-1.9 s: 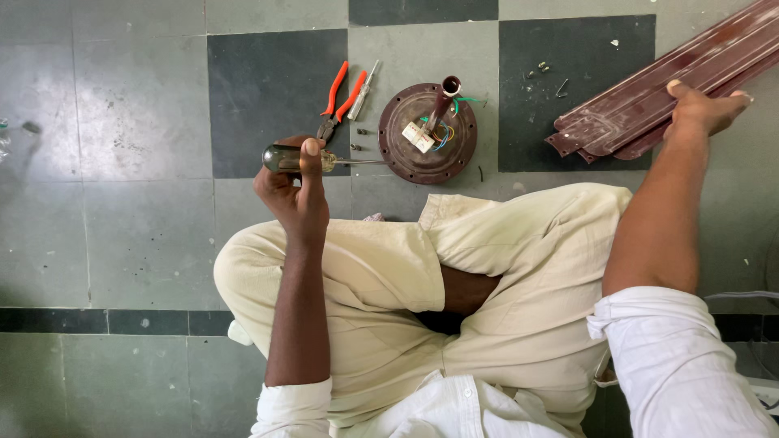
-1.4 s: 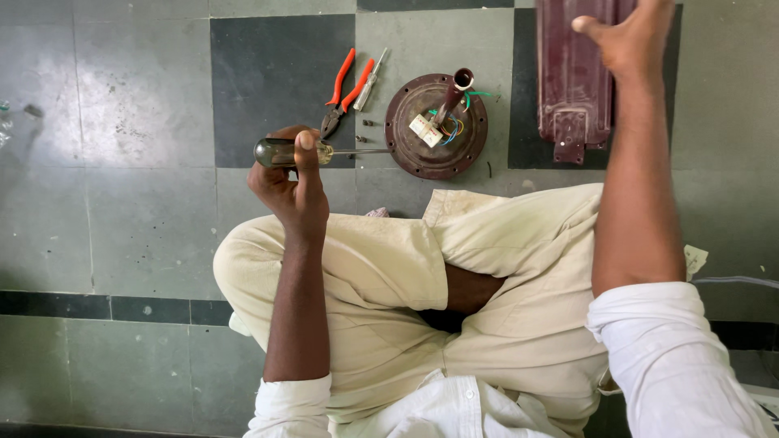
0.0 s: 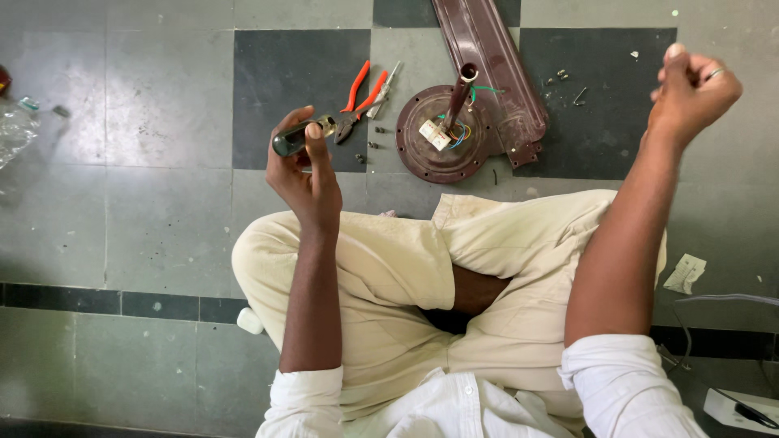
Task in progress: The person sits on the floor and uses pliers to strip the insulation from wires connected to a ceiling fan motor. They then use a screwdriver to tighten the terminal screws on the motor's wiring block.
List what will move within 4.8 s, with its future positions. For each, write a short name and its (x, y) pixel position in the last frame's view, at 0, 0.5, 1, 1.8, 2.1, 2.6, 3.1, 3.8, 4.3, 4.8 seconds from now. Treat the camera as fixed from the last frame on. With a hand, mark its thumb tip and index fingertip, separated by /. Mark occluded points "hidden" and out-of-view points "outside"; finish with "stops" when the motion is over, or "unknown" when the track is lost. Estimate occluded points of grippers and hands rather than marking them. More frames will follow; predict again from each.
long screwdriver with dark handle: (326, 127) (161, 269) (282, 194) (304, 178) stops
orange-handled pliers: (355, 108) (355, 108) (355, 108) (355, 108) (355, 108) (362, 115) (377, 148) (491, 177) (551, 129) (540, 160)
left hand: (312, 125)/(309, 114) (130, 224)/(122, 208) (264, 209)/(260, 208) (331, 117)/(314, 104) (353, 127)/(328, 109) (364, 130)/(341, 109) (385, 164)/(365, 144) (435, 187)/(427, 158) (434, 191)/(428, 170) (449, 173)/(451, 162)
right hand: (669, 56)/(679, 72) (621, 119)/(631, 145) (564, 120)/(577, 149) (540, 125)/(550, 142) (534, 128)/(545, 142) (533, 127)/(544, 139) (497, 177)/(518, 166) (489, 186)/(476, 174) (534, 115)/(527, 107) (507, 154)/(509, 154)

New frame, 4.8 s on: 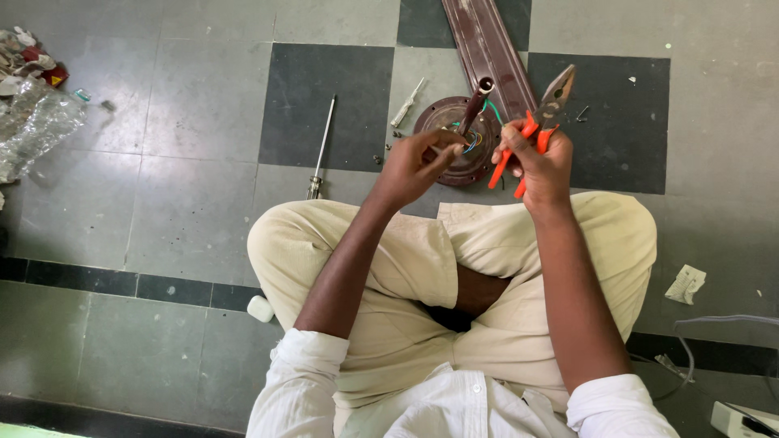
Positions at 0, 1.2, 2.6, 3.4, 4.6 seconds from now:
orange-handled pliers: (536, 129) (484, 169) (488, 166) (479, 175) (477, 180)
left hand: (455, 148)/(457, 142) (473, 92)/(486, 81) (483, 107)/(481, 69) (470, 124)/(484, 111) (477, 119)/(484, 109)
right hand: (507, 128)/(508, 131) (480, 171)/(459, 164) (478, 162)/(475, 181) (474, 174)/(456, 180) (484, 175)/(458, 188)

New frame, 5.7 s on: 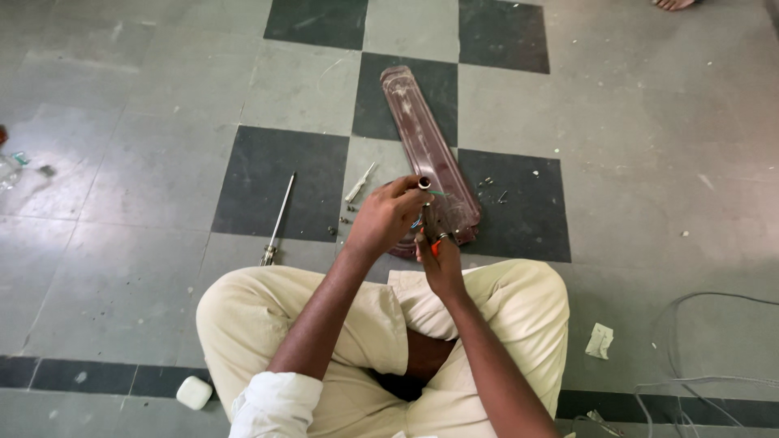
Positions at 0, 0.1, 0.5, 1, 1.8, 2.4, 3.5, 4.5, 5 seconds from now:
orange-handled pliers: (437, 238) (435, 238) (435, 242) (478, 218) (461, 229) (464, 225) (468, 222) (429, 252) (434, 257)
round maroon fan motor with rod: (411, 231) (412, 232) (412, 229) (414, 238) (408, 215) stops
left hand: (418, 207)/(428, 196) (419, 206)/(428, 197) (420, 207)/(423, 196) (416, 219)/(431, 200) (441, 211)/(439, 211) (441, 205)/(446, 215) (438, 204)/(444, 207) (426, 188)/(436, 200) (428, 192)/(435, 206)
right hand: (419, 236)/(420, 247) (419, 235)/(422, 243) (430, 236)/(422, 242) (451, 214)/(462, 195) (443, 227)/(442, 226) (449, 226)/(451, 222) (448, 218)/(450, 219) (427, 256)/(403, 262) (430, 260)/(412, 272)

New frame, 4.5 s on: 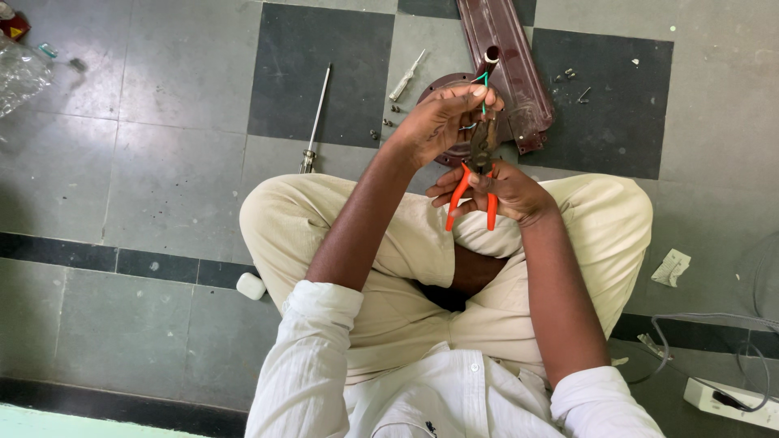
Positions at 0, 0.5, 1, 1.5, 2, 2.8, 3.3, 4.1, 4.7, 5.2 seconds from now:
orange-handled pliers: (477, 170) (482, 176) (486, 165) (499, 151) (501, 147) (486, 171) (480, 170) (492, 159) (484, 171) (479, 158)
left hand: (481, 87)/(492, 104) (482, 93)/(490, 112) (483, 92)/(493, 107) (493, 111)/(504, 105) (498, 122)/(492, 135) (480, 135)/(489, 147) (475, 135)/(485, 147) (494, 153)/(483, 148) (474, 142)/(497, 137) (493, 151)/(495, 148)
right hand: (475, 175)/(445, 180) (477, 179)/(454, 193) (473, 167)/(464, 180) (486, 143)/(497, 149) (477, 156)/(508, 146) (483, 182)/(457, 174) (474, 183)/(453, 177) (472, 173)/(473, 165) (502, 195)/(470, 193) (459, 185)/(461, 186)

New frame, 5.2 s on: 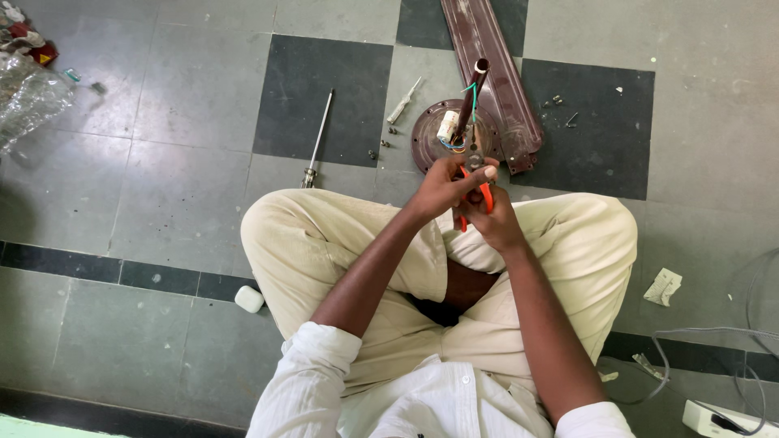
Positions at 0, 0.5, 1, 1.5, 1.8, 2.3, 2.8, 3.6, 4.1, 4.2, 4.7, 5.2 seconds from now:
orange-handled pliers: (476, 176) (467, 183) (469, 181) (472, 179) (471, 180) (469, 176) (458, 187) (519, 166) (519, 165) (522, 165) (501, 176) (507, 171)
left hand: (488, 170)/(491, 168) (483, 171)/(497, 165) (488, 168)/(498, 167) (485, 163)/(487, 162) (468, 144)/(473, 139) (469, 110)/(465, 104) (464, 105)/(463, 105) (429, 147)/(449, 108) (427, 142)/(447, 107) (428, 142)/(448, 107) (479, 115)/(489, 80) (461, 107)/(457, 80)
right hand: (456, 202)/(459, 203) (454, 213)/(454, 202) (455, 202)/(455, 189) (458, 190)/(463, 186) (454, 188)/(466, 174) (459, 182)/(454, 181) (447, 187)/(442, 190) (504, 163)/(506, 164) (508, 162)/(506, 168) (508, 164)/(507, 168) (486, 192)/(484, 170) (496, 183)/(494, 164)

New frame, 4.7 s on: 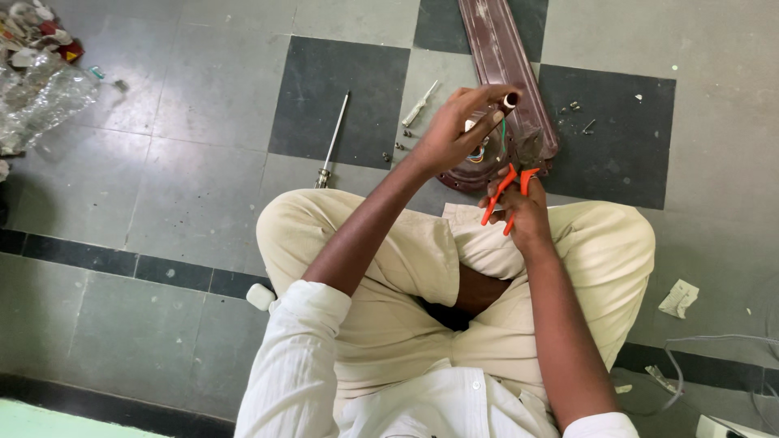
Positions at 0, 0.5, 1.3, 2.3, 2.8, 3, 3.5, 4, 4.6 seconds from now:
orange-handled pliers: (520, 179) (526, 175) (504, 174) (492, 173) (498, 167) (500, 166) stops
round maroon fan motor with rod: (472, 148) (464, 146) (470, 143) (466, 135) stops
left hand: (500, 117)/(511, 82) (482, 109)/(479, 83) (486, 115)/(484, 107) (487, 132)/(489, 120) (492, 142)/(495, 128) stops
right hand: (504, 194)/(503, 173) (514, 186)/(512, 167) (498, 193)/(497, 164) (487, 195)/(487, 158) (492, 184)/(496, 149) (493, 182)/(487, 155) stops

